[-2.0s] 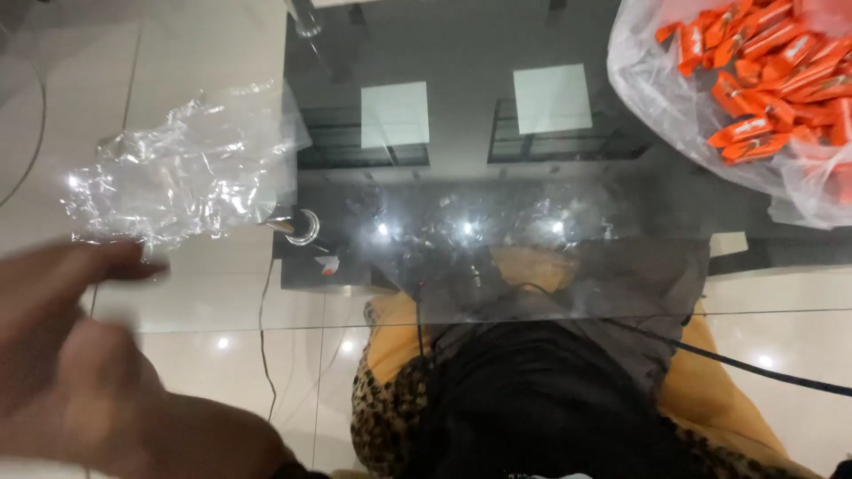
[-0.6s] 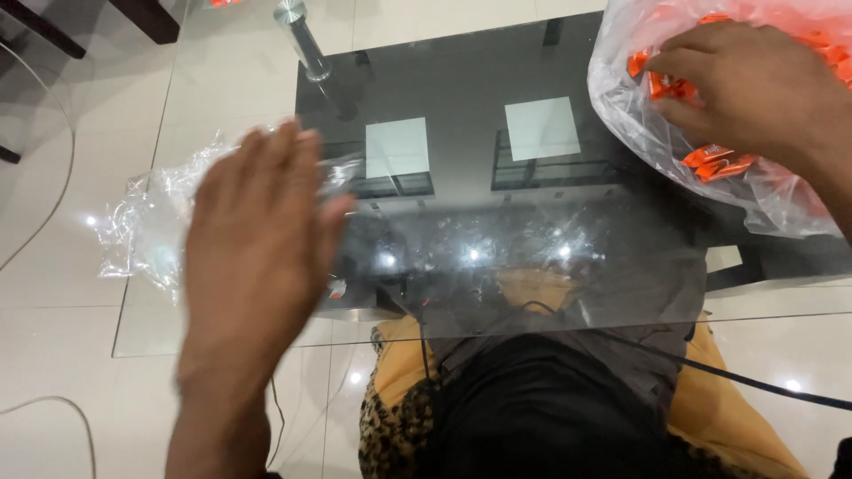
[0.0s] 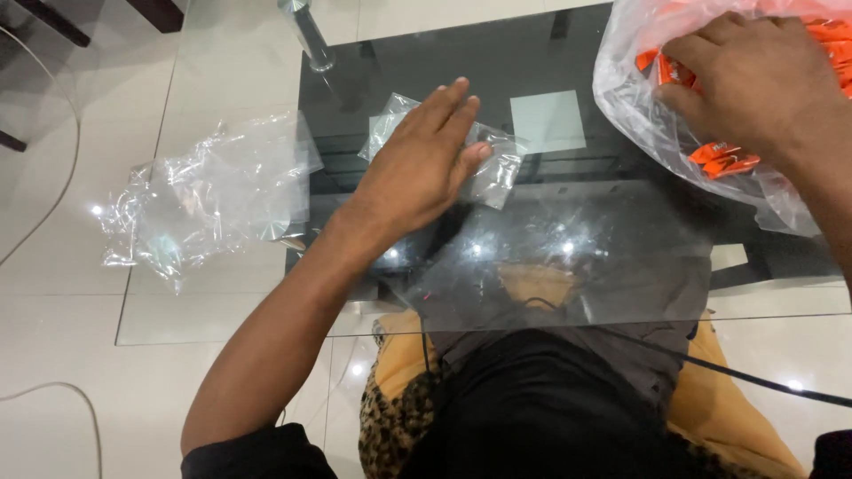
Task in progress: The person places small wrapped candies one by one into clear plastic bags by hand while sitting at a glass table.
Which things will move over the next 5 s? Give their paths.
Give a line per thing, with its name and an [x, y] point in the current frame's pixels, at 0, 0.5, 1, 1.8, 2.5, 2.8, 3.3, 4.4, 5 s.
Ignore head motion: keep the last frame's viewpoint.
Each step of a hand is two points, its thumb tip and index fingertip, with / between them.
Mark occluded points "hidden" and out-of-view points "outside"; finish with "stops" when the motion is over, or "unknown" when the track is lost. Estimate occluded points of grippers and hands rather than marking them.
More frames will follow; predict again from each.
orange wrapped candy: hidden [664, 73] [589, 137] [527, 153] [502, 162] [500, 164] [504, 163] [481, 162] [479, 162]
left hand: [485, 149]/[473, 99] [519, 204]/[481, 108] [525, 214]/[482, 107] [527, 213]/[482, 107] [527, 211]/[482, 101] [476, 150]/[449, 81] [384, 121]/[369, 120] [433, 146]/[431, 112] [455, 183]/[459, 139]
right hand: [663, 90]/[684, 58] [658, 83]/[667, 77] [596, 157]/[592, 132] [550, 164]/[551, 143] [535, 168]/[532, 153] [546, 178]/[547, 166] [553, 196]/[559, 192] [557, 189]/[554, 191] [528, 188]/[512, 185]

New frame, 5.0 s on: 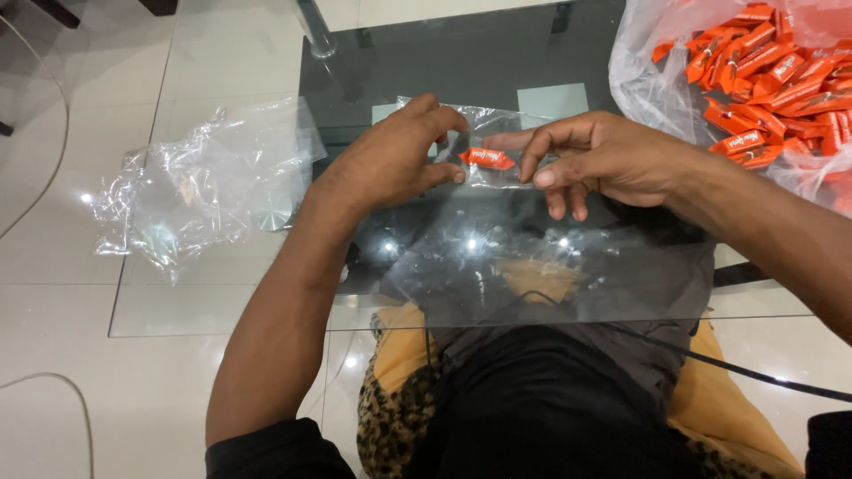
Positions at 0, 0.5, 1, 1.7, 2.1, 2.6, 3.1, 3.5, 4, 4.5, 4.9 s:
small clear plastic bag: [459, 142] [464, 143] [463, 136] [470, 137] [475, 141] [474, 141] [474, 138] [478, 140] [485, 144] [474, 142] [478, 138]
orange wrapped candy: hidden hidden hidden hidden hidden [690, 42] [717, 37] [726, 40] [561, 153] [569, 148] [586, 129]
left hand: [461, 179]/[466, 133] [466, 191]/[478, 141] [473, 192]/[479, 139] [482, 174]/[474, 128] [454, 131]/[460, 117] [462, 142]/[464, 124] [498, 195]/[496, 152] [512, 175]/[507, 148] [476, 139]/[470, 140] [465, 145]/[457, 128] [465, 146]/[458, 128]
right hand: [538, 186]/[521, 182] [532, 192]/[517, 176] [520, 187]/[504, 173] [611, 158]/[569, 123] [669, 30]/[694, 40] [699, 65]/[716, 62] [711, 55]/[737, 46] [720, 54]/[745, 30] [570, 168]/[569, 147] [591, 166]/[593, 143] [609, 146]/[619, 134]

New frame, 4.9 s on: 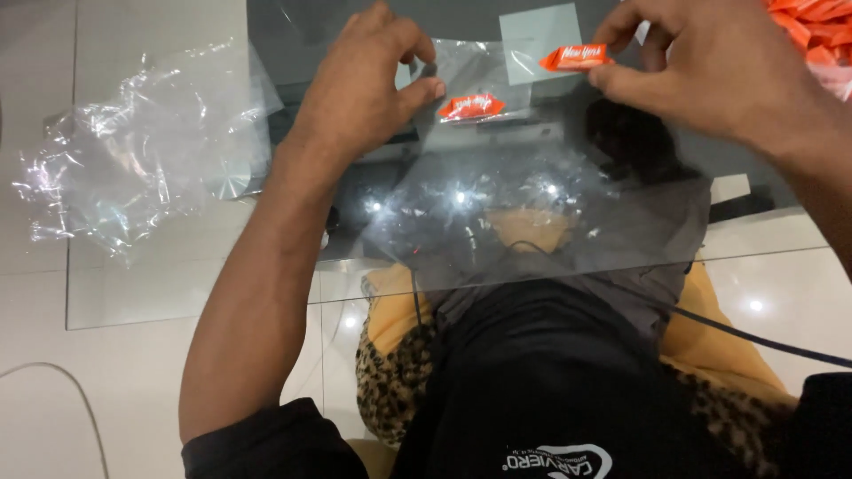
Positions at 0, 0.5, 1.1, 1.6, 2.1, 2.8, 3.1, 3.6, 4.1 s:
orange wrapped candy: [575, 57] [504, 75] [501, 75] [488, 85] [483, 86] [490, 86] stops
orange wrapped candy: hidden hidden hidden hidden hidden hidden hidden outside [547, 71]
left hand: [439, 88]/[429, 66] [439, 88]/[429, 63] [389, 64]/[366, 37] [407, 73]/[384, 58] [439, 125]/[412, 118] [448, 126]/[400, 114] [460, 109]/[406, 107] [450, 102]/[407, 105] [468, 90]/[458, 74]
right hand: [601, 76]/[613, 61] [526, 94]/[528, 61] [557, 101]/[548, 87] [557, 101]/[545, 97] [569, 99]/[548, 97] [625, 76]/[588, 89] outside outside [558, 87]/[558, 73]

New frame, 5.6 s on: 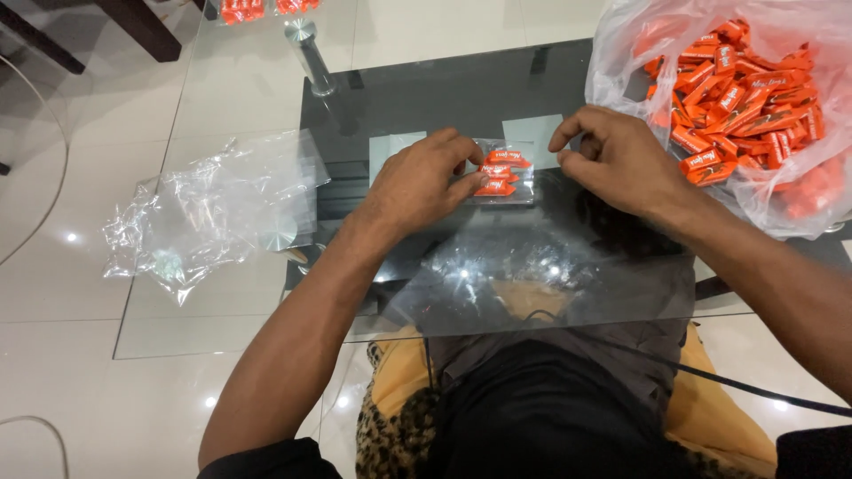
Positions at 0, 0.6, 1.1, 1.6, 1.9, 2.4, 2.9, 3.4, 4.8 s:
small clear plastic bag: [466, 170] [465, 170] [467, 170] [467, 170] [467, 169] [464, 170] [466, 170] [467, 170] [476, 147]
orange wrapped candy: hidden hidden hidden [732, 74] [571, 151] [551, 151] [527, 146] [511, 148] [522, 141]
right hand: [564, 157]/[556, 149] [571, 162]/[551, 159] [694, 140]/[705, 155] [731, 85]/[748, 85] [579, 165]/[562, 142] [571, 159]/[568, 140] [538, 155]/[539, 137] [528, 152]/[530, 141] [549, 138]/[559, 134]

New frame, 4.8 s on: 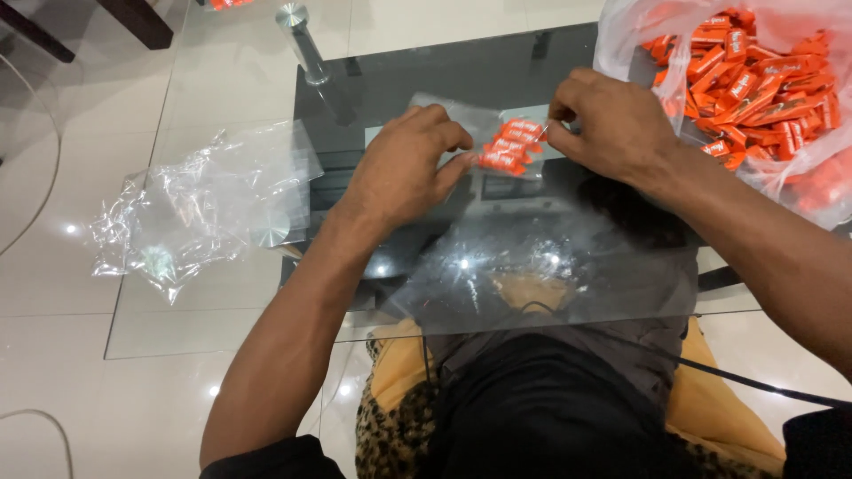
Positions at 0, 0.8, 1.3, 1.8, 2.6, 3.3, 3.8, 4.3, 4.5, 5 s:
small clear plastic bag: [477, 136] [542, 121] [534, 126] [534, 122] [519, 123] [509, 125] [511, 126] [506, 119] stops
orange wrapped candy: [501, 164] [506, 139] [506, 139] [508, 133] [506, 114] [494, 115] [498, 109] [494, 103] [497, 100] [501, 94]
orange wrapped candy: [509, 150] [518, 148] [518, 146] [521, 138] [519, 118] [507, 118] [514, 111] [508, 107] [512, 102] [513, 101]
orange wrapped candy: [515, 138] [529, 158] [531, 154] [537, 141] [532, 122] [520, 123] [528, 113] [523, 110] stops
orange wrapped candy: [524, 129] [540, 167] [540, 165] [541, 159] [544, 129] [532, 135] [537, 127] [529, 125] stops
left hand: [470, 158]/[468, 147] [514, 219]/[508, 201] [524, 269]/[527, 185] [541, 270]/[535, 172] [558, 242]/[539, 152] [551, 229]/[532, 146] [545, 232]/[521, 142] [547, 226]/[512, 145] [548, 227]/[513, 134] [547, 224]/[512, 120]
right hand: [553, 126]/[562, 122] [573, 77]/[588, 79] [538, 97]/[531, 62] [534, 110]/[525, 70] [511, 140]/[507, 85] [501, 155]/[493, 96] [552, 104]/[536, 75] [559, 105]/[529, 75] [558, 110]/[524, 76] [555, 113]/[521, 78]

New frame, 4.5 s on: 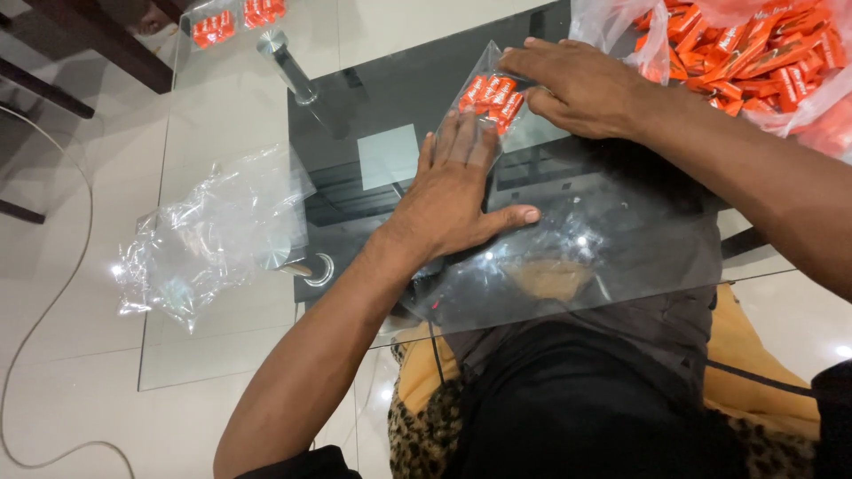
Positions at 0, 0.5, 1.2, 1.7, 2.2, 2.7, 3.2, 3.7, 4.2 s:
left hand: [539, 213]/[493, 125] [539, 211]/[490, 110] [531, 208]/[511, 129] [532, 220]/[514, 139] [537, 224]/[509, 129] [536, 226]/[500, 149] [536, 210]/[492, 148] [530, 210]/[486, 159] [529, 198]/[484, 144]
right hand: [538, 93]/[501, 64] [535, 96]/[498, 67] [535, 93]/[501, 70] [533, 94]/[499, 68] [530, 99]/[499, 72] [529, 104]/[494, 71] [523, 109]/[489, 69] [526, 116]/[483, 78] [522, 118]/[484, 76]

